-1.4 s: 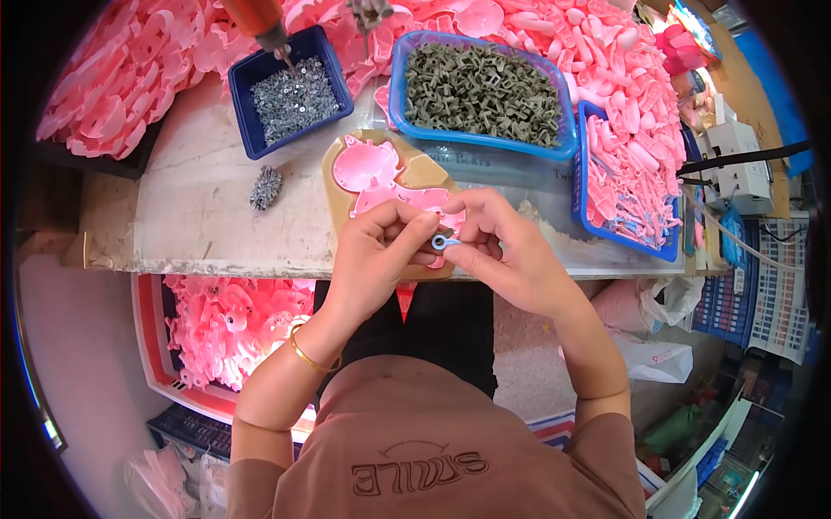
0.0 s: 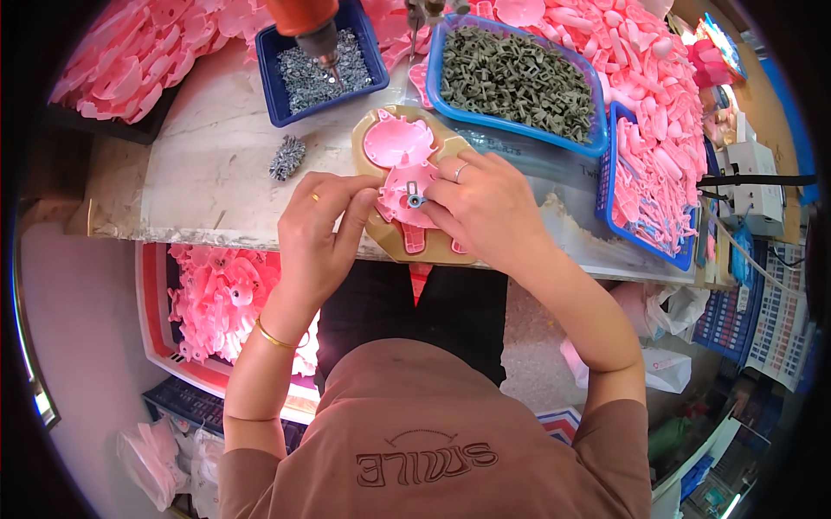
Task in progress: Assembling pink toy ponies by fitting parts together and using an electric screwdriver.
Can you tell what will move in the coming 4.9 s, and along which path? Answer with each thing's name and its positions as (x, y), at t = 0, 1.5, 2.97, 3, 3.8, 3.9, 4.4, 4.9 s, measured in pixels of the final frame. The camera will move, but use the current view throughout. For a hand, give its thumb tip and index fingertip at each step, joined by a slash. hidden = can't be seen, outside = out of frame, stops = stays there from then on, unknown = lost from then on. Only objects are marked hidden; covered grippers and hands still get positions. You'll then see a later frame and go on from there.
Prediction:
orange electric screwdriver: (305, 18) (305, 18) outside outside (474, 15) (492, 27) (518, 47) (524, 49)
pink pony half with legs: (408, 184) (428, 186) (448, 193) stops
blue plastic link rod: (422, 201) (434, 198) (459, 198) stops
left hand: (372, 192)/(374, 183) (406, 234)/(405, 211) (323, 102)/(315, 91) (323, 103)/(316, 92) (428, 181)/(415, 168) (442, 192)/(426, 182) (454, 198)/(438, 190) (456, 202)/(445, 193)
right hand: (430, 210)/(437, 199) (467, 206)/(476, 199) outside outside (378, 35)/(354, 8) (380, 48)/(367, 26) (406, 78)/(414, 60) (424, 81)/(421, 70)

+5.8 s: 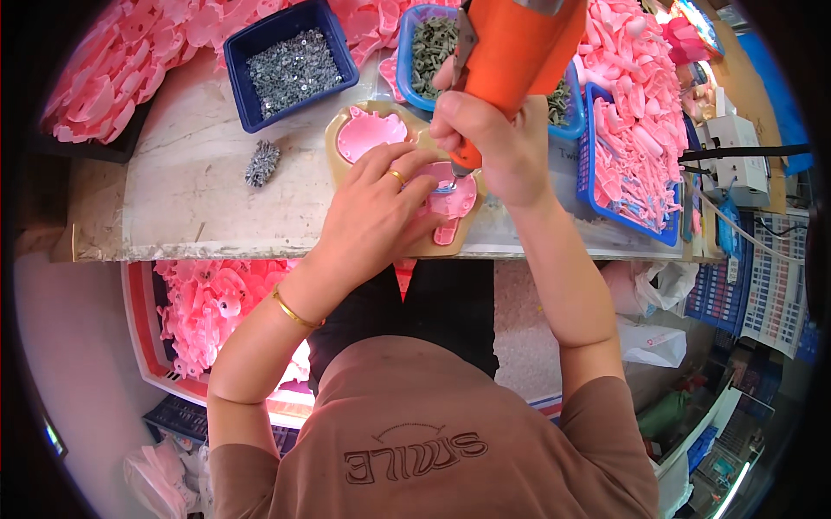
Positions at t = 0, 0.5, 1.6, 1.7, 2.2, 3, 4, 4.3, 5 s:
black and metal screwdriver with blue hose: hidden hidden (498, 25) (491, 37) (445, 63) outside stops
pink pony leg: hidden hidden hidden hidden hidden hidden (491, 240) (462, 216) (392, 213)
left hand: (434, 218)/(431, 182) (433, 215)/(425, 185) (413, 236)/(416, 195) (414, 235)/(416, 195) (414, 235)/(418, 194) (197, 364)/(183, 317) (453, 273)/(467, 242) (432, 256)/(455, 231) (397, 254)/(396, 226)

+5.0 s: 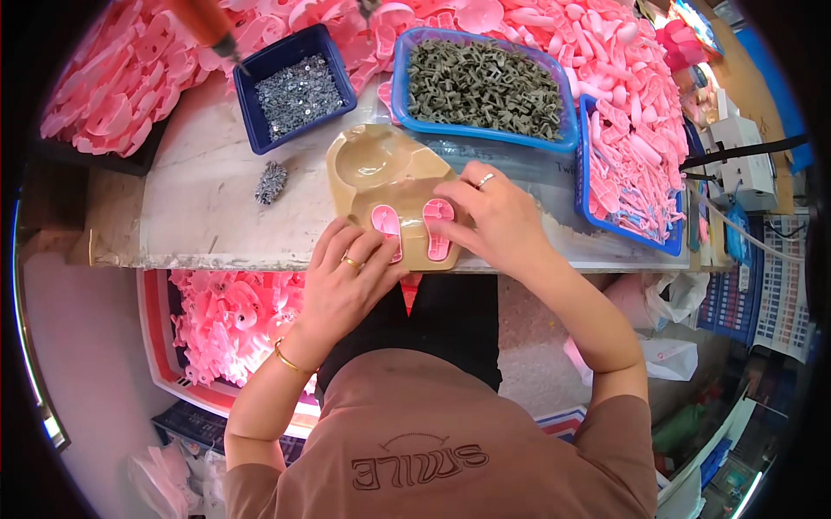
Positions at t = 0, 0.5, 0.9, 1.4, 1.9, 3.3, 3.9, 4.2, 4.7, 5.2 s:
pink pony leg: (438, 228) (445, 234) (448, 231) (444, 232) (440, 233) (437, 249) stops
pink pony body half: hidden hidden hidden (121, 137) (267, 197) (400, 203) (407, 203) (393, 193) stops
grey slotted plastic piece: hidden hidden hidden hidden hidden hidden hidden hidden (523, 138) (438, 227)
left hand: (396, 271)/(393, 243) (407, 270)/(403, 246) (198, 122)/(176, 97) (107, 163)/(114, 151) (186, 242)/(201, 214) (395, 241)/(386, 180) (402, 241)/(401, 180) (401, 241)/(395, 189) (428, 221)/(417, 164) (431, 226)/(432, 220)
right hand: (437, 222)/(442, 192) (451, 245)/(447, 210) (494, 211)/(492, 188) (462, 226)/(460, 214) (455, 234)/(453, 221) (452, 237)/(442, 187) (452, 235)/(441, 192) (537, 130)/(533, 116) (527, 138)/(519, 129) (615, 179)/(611, 166)

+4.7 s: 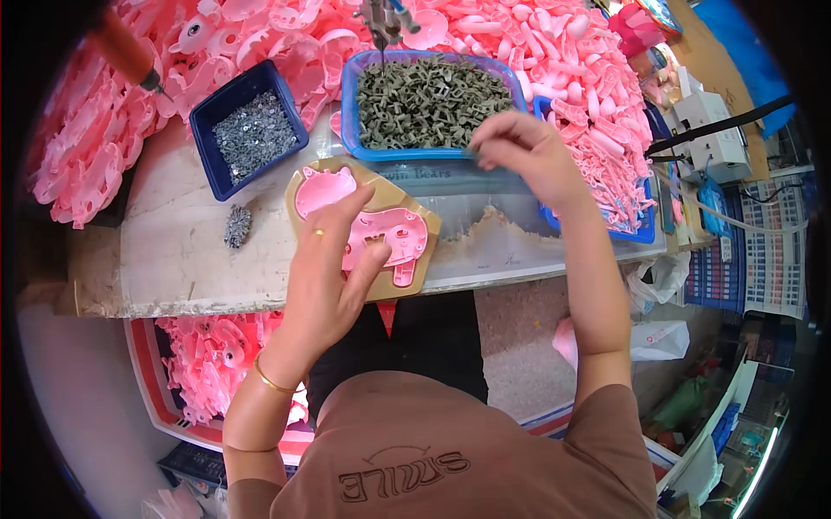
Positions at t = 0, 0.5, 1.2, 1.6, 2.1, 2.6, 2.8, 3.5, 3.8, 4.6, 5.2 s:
pink pony body half: (371, 228) (371, 228) (371, 228) (371, 228) (371, 228) (371, 228) (371, 228) (371, 228) (371, 228) (342, 225) (338, 227)
grey slotted plastic piece: (475, 152) (410, 253) (402, 242) (399, 244) (389, 257) (358, 241) (339, 241) (326, 226) (331, 241) stops
pink plastic link rod: hidden hidden (621, 172) (431, 251) (419, 254) (379, 245) (360, 244) (348, 229) (353, 242) stops
left hand: (388, 249)/(371, 194) (392, 253)/(393, 247) (376, 232)/(391, 232) (381, 226)/(397, 229) (382, 234)/(397, 237) (341, 224)/(353, 222) (278, 217)/(290, 205) (298, 235)/(299, 222) (298, 239)/(301, 227) (320, 250)/(318, 237) (318, 252)/(319, 239)
right hand: (480, 151)/(471, 142) (578, 176)/(573, 163) (633, 160)/(621, 153) (461, 262)/(445, 224) (443, 264)/(431, 238) (388, 252)/(380, 234) (369, 247)/(365, 230) (358, 235)/(358, 220) (363, 245)/(363, 230) stops

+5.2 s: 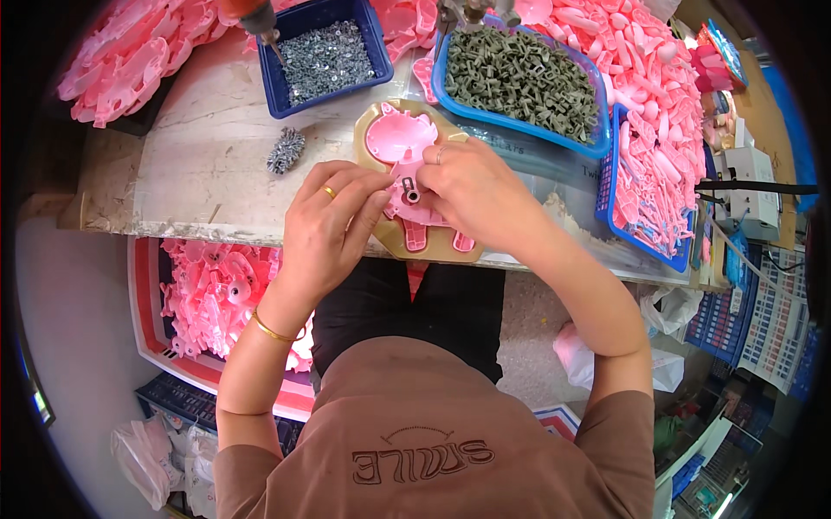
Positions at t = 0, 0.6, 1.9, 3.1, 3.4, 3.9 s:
orange electric screwdriver: (249, 10) (249, 10) (290, 22) (444, 17) (482, 20) (491, 46)
pink pony body half: (409, 174) (420, 179) (435, 186) stops
pink plastic link rod: (421, 196) (436, 194) (451, 194) stops
left hand: (382, 195)/(386, 181) (409, 235)/(413, 203) (298, 96)/(293, 89) (409, 161)/(398, 146) (427, 182)/(413, 166) (402, 193)/(393, 162)
right hand: (431, 198)/(432, 189) (454, 206)/(451, 190) outside (325, 38)/(322, 8) (373, 46)/outside (389, 91)/(383, 58)

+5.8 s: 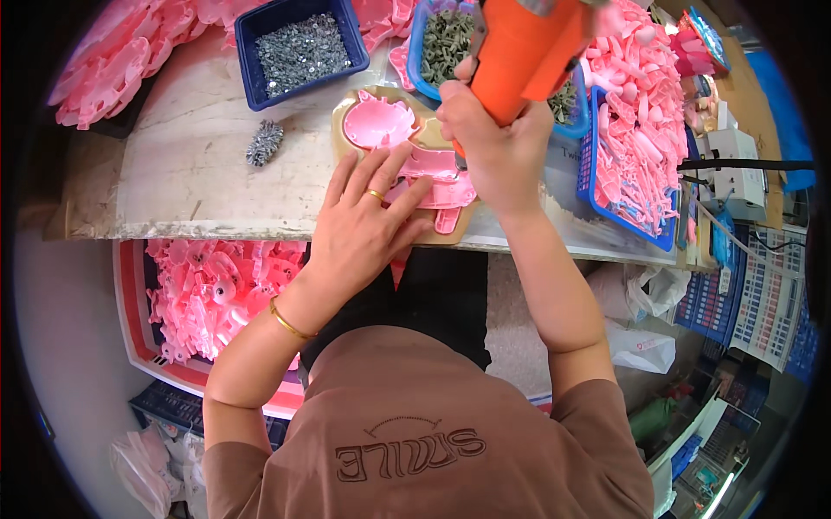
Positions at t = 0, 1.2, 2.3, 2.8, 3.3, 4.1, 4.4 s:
black and metal screwdriver with blue hose: hidden (541, 3) outside outside stops
pink pony leg: hidden hidden hidden hidden (385, 259) (381, 240) (398, 241)
pink pony leg: (445, 221) (445, 221) (445, 221) (451, 216) (327, 225) (279, 236) (298, 234)
pink pony body half: (415, 169) (415, 169) (414, 168) (430, 150) (350, 193) (343, 181) (371, 181)
left hand: (421, 222)/(424, 179) (411, 224)/(422, 181) (427, 225)/(431, 201) (446, 195)/(439, 177) (291, 217)/(316, 192) (265, 235)/(296, 190) (283, 228)/(316, 187)

